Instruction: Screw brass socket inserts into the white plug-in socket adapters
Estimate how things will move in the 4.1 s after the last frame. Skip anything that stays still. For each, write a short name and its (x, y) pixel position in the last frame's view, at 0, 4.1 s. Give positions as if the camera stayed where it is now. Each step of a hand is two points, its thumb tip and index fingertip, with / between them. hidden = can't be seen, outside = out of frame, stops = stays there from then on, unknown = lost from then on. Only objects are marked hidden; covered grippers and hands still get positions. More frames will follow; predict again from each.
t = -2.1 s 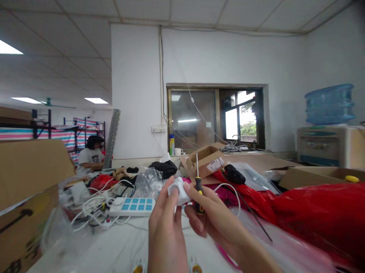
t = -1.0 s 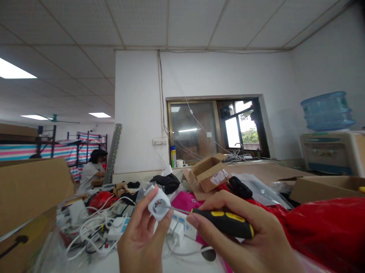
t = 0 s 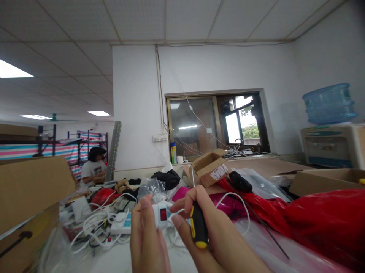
white plug-in socket adapter with red switch: (160, 215) (166, 204)
black and yellow screwdriver: (196, 214) (203, 205)
left hand: (144, 195)/(153, 198) (168, 204)/(171, 187)
right hand: (170, 228)/(181, 214) (173, 222)/(185, 229)

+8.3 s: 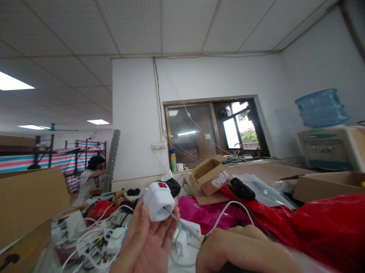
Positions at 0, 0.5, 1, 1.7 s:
white plug-in socket adapter with red switch: hidden (151, 208) (165, 235) outside
black and yellow screwdriver: (205, 243) hidden hidden (239, 222)

